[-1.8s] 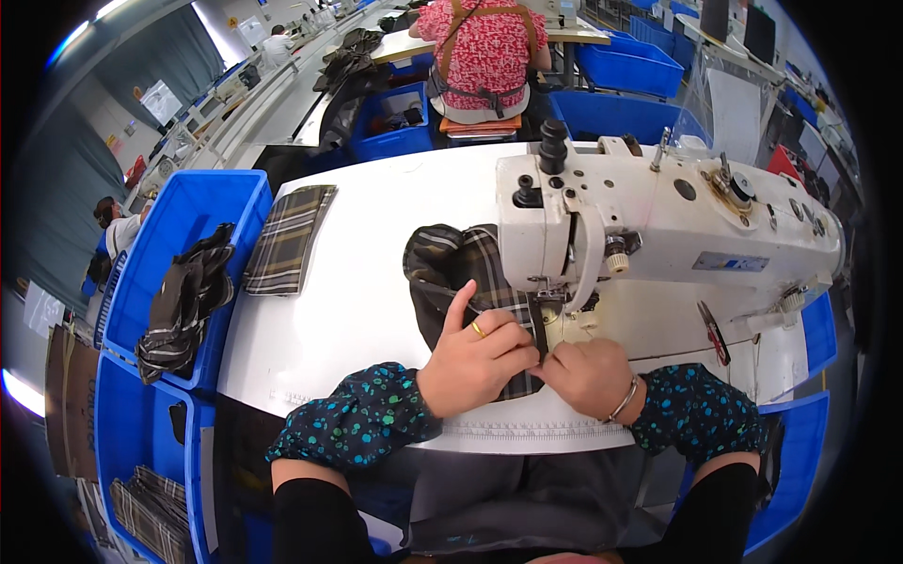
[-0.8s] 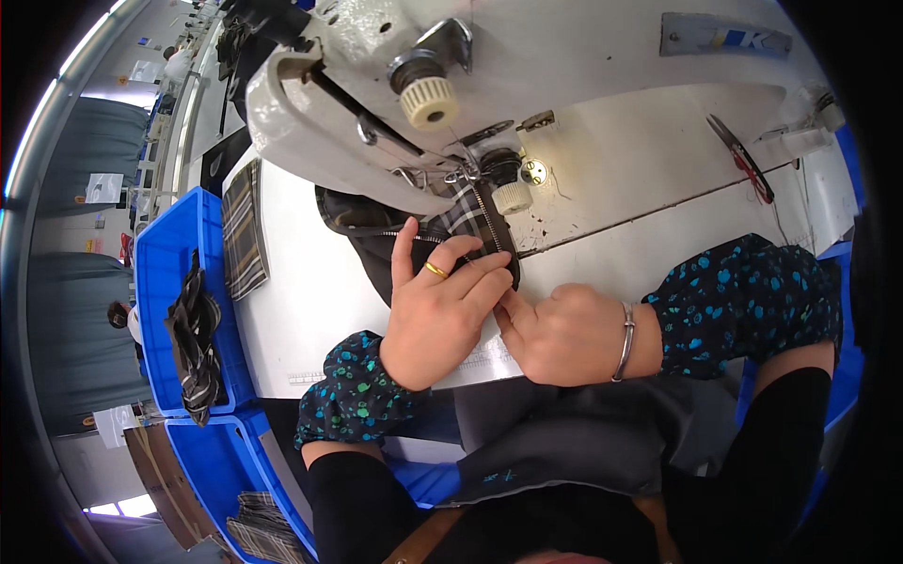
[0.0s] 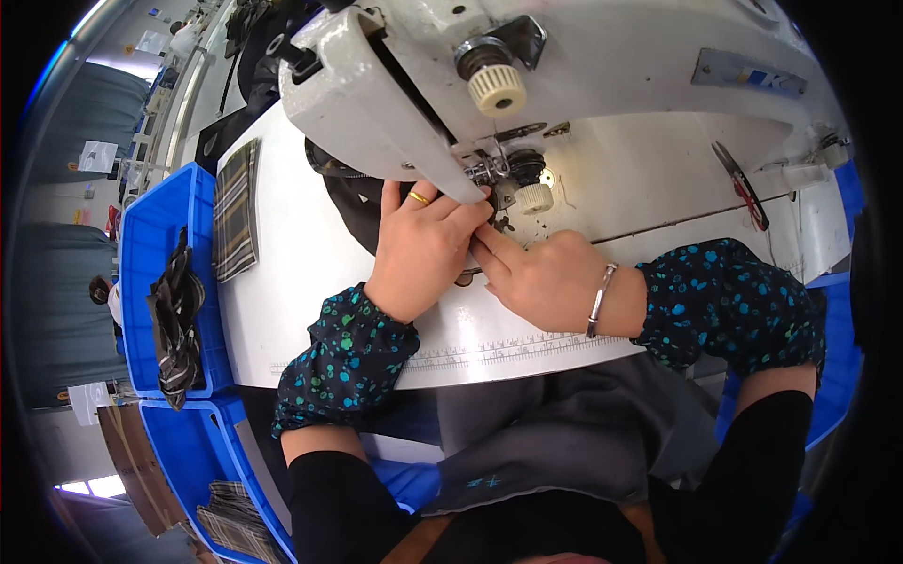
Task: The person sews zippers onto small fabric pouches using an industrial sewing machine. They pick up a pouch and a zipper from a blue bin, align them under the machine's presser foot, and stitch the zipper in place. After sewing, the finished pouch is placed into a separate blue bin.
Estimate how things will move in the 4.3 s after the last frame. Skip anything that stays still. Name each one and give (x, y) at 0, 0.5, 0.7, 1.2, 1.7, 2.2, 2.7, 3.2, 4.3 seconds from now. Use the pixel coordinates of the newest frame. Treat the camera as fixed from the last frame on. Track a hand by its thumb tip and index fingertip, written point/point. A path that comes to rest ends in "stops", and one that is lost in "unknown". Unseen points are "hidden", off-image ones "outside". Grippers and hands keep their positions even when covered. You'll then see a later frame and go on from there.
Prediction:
dark zippered pouch with plaid panel: (374, 204) (379, 195) (378, 193) (380, 195) (374, 205) (367, 230) (374, 235) (381, 242) (388, 240)
left hand: (468, 222)/(483, 210) (467, 243)/(484, 212) (469, 244)/(485, 210) (463, 242)/(489, 207) (464, 238)/(484, 203) (476, 242)/(478, 218) (473, 256)/(489, 216) (484, 241)/(490, 218) (454, 278)/(490, 229)
right hand: (502, 279)/(487, 248) (508, 284)/(488, 256) (509, 283)/(491, 256) (504, 282)/(487, 253) (504, 271)/(492, 251) (512, 255)/(502, 236) (516, 284)/(500, 266) (521, 289)/(511, 270) (521, 292)/(524, 276)

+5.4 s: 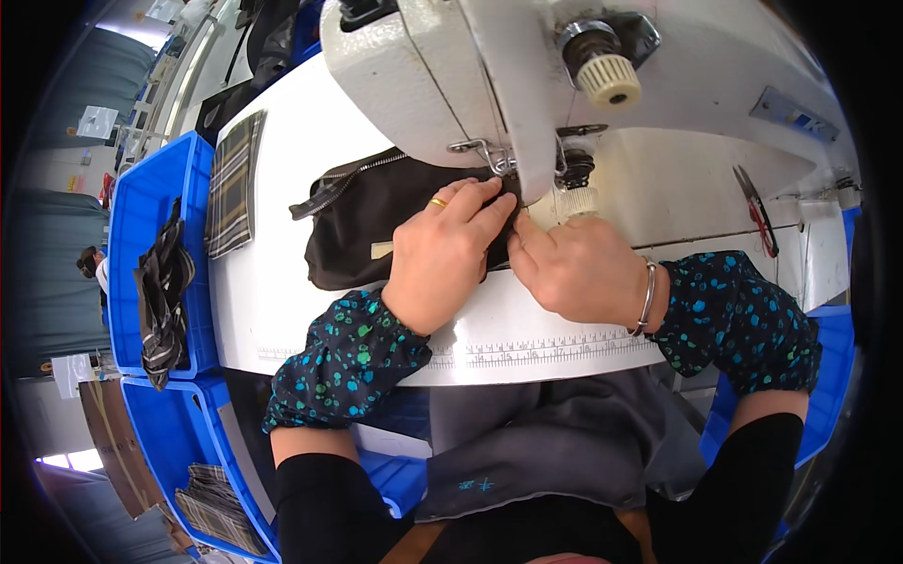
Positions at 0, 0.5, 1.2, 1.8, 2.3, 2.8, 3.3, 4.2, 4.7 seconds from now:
dark zippered pouch with plaid panel: (388, 214) (378, 203) (394, 222) (389, 204) (389, 214) (382, 213) (379, 201) stops
left hand: (476, 235)/(504, 198) (476, 215)/(481, 194) (504, 248)/(521, 227) (491, 233)/(507, 209) (480, 254)/(507, 218) (490, 250)/(507, 220) (483, 229)/(500, 194) (482, 224)/(500, 196) (477, 215)/(506, 182)
right hand: (532, 266)/(538, 251) (536, 266)/(529, 240) (538, 294)/(534, 265) (538, 277)/(530, 246) (536, 288)/(530, 261) (531, 288)/(523, 259) (530, 256)/(523, 228) (532, 280)/(523, 249) (534, 279)/(523, 247)

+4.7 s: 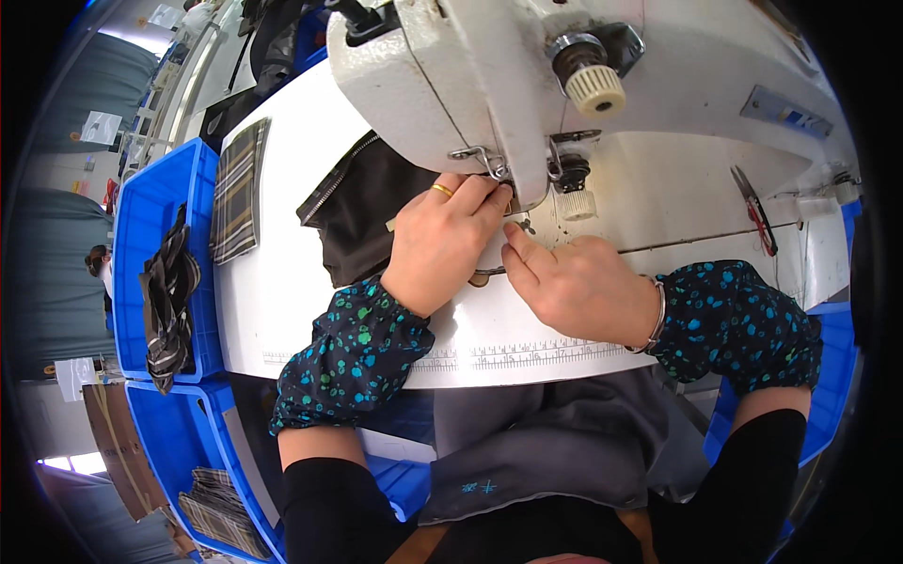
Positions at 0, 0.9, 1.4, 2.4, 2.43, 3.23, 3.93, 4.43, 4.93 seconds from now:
dark zippered pouch with plaid panel: (378, 204) (443, 290) (434, 280) (451, 275) (451, 277) (441, 241) (437, 218) (425, 202) (430, 183)
left hand: (478, 220)/(506, 187) (476, 258)/(495, 208) (486, 267)/(500, 212) (506, 286)/(517, 250) (506, 288)/(517, 254) (500, 259)/(508, 232) (511, 281)/(519, 248) (513, 251)/(518, 227) (483, 262)/(496, 215)
right hand: (535, 282)/(524, 250) (518, 297)/(517, 277) (515, 316)/(512, 295) (545, 326)/(545, 297) (544, 332)/(549, 306) (533, 309)/(547, 293) (541, 322)/(550, 302) (542, 288)/(536, 270) (535, 249)/(536, 240)

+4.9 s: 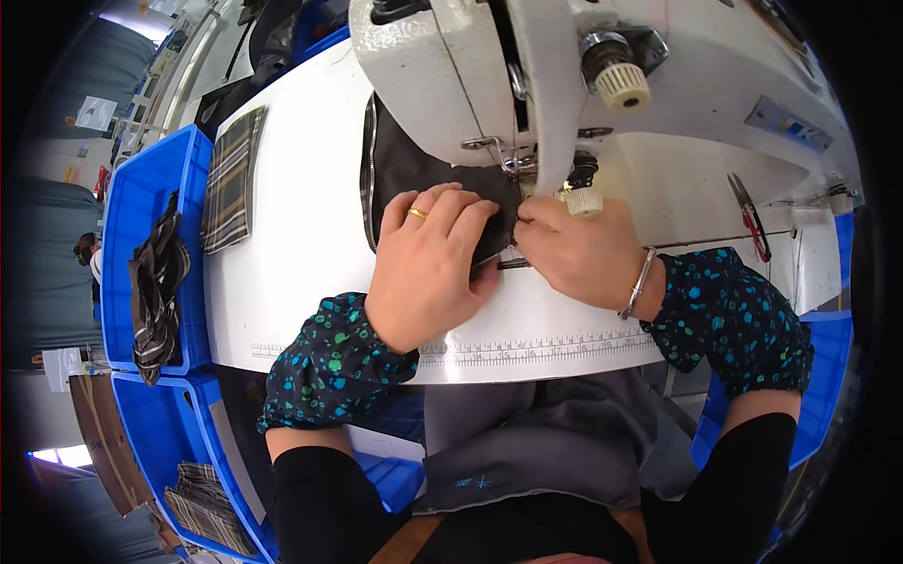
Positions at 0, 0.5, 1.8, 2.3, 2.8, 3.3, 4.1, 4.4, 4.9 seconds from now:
dark zippered pouch with plaid panel: (430, 176) (427, 184) (424, 170) (529, 256) (786, 338) (787, 350) hidden hidden (787, 416)
plaid fabric panel: (231, 180) (231, 180) (231, 180) (231, 180) (231, 180) (231, 180) (236, 188) (352, 265) (416, 241)
left hand: (481, 257)/(496, 210) (480, 253)/(490, 236) (448, 199)/(485, 176) (505, 335)/(537, 305) (471, 314)/(478, 297) (484, 324)/(485, 296) (280, 202)/(273, 212) (424, 265)/(431, 251) (158, 291)/(149, 293)
right hand: (533, 247)/(534, 237) (531, 259)/(534, 252) (531, 256)/(523, 236) (497, 272)/(491, 241) (795, 391)/(809, 362) (751, 393)/(776, 365) (742, 326)/(743, 313) (489, 377)/(469, 338) (510, 315)/(511, 278)

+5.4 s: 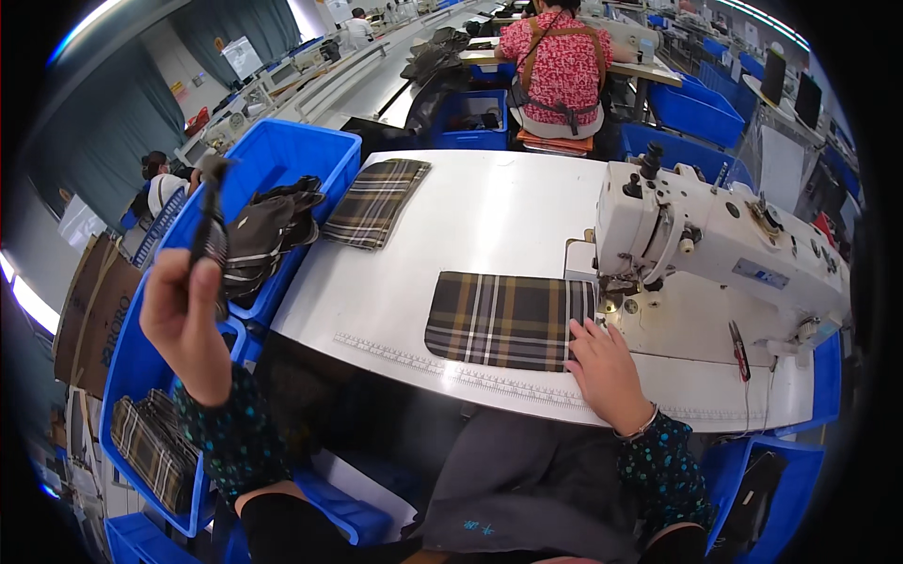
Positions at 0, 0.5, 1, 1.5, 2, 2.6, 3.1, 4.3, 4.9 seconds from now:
plaid fabric panel: (511, 321) (528, 318) (528, 318) (587, 317) (586, 335) (569, 378) (563, 379) (547, 365) (552, 352)
dark pouch piece with zipper and label: (209, 233) (443, 399) (489, 337) (510, 339) (515, 338) (513, 344) (512, 342) (519, 326) (528, 318)
left hand: (214, 264)/(206, 267) (470, 478)/(485, 435) (375, 362)/(390, 330) (572, 297)/(540, 299) (567, 311)/(558, 301) (563, 309)/(560, 296) (576, 298)/(562, 287) (586, 290)/(573, 271) (569, 283)/(565, 270)
right hand: (567, 368)/(574, 350) (506, 485)/(517, 468) (602, 392)/(598, 380) (571, 391)/(569, 373) (570, 395)/(571, 379) (586, 368)/(588, 349) (585, 360)/(589, 346) (591, 351)/(597, 346) (593, 341)/(599, 340)

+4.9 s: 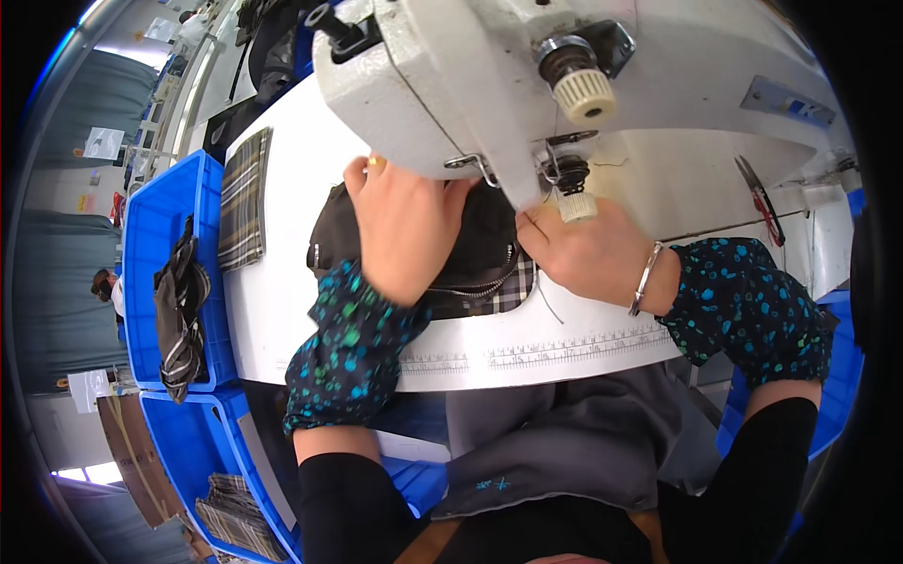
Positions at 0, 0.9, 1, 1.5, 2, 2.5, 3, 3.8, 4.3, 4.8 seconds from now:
plaid fabric panel: (473, 302) (363, 304) (364, 305) (374, 311) (369, 287) (355, 280) (358, 279) (371, 279) (367, 281) (360, 275)
dark pouch piece with zipper and label: (444, 247) (411, 234) (413, 234) (416, 238) (403, 213) (393, 213) (391, 212) (392, 215) (386, 213) (379, 211)
left hand: (470, 182)/(458, 168) (494, 285)/(500, 246) (494, 283)/(505, 246) (498, 292)/(522, 255) (503, 249)/(512, 218) (491, 233)/(479, 217) (494, 232)/(481, 221) (503, 235)/(516, 220) (502, 223)/(510, 207) (487, 231)/(502, 207)
right hand: (539, 247)/(546, 243) (544, 312)/(540, 294) (544, 300)/(534, 275) (549, 310)/(536, 285) (539, 278)/(533, 252) (537, 265)/(530, 239) (538, 273)/(530, 246) (541, 288)/(536, 265) (540, 266)/(533, 242) (534, 264)/(532, 249)

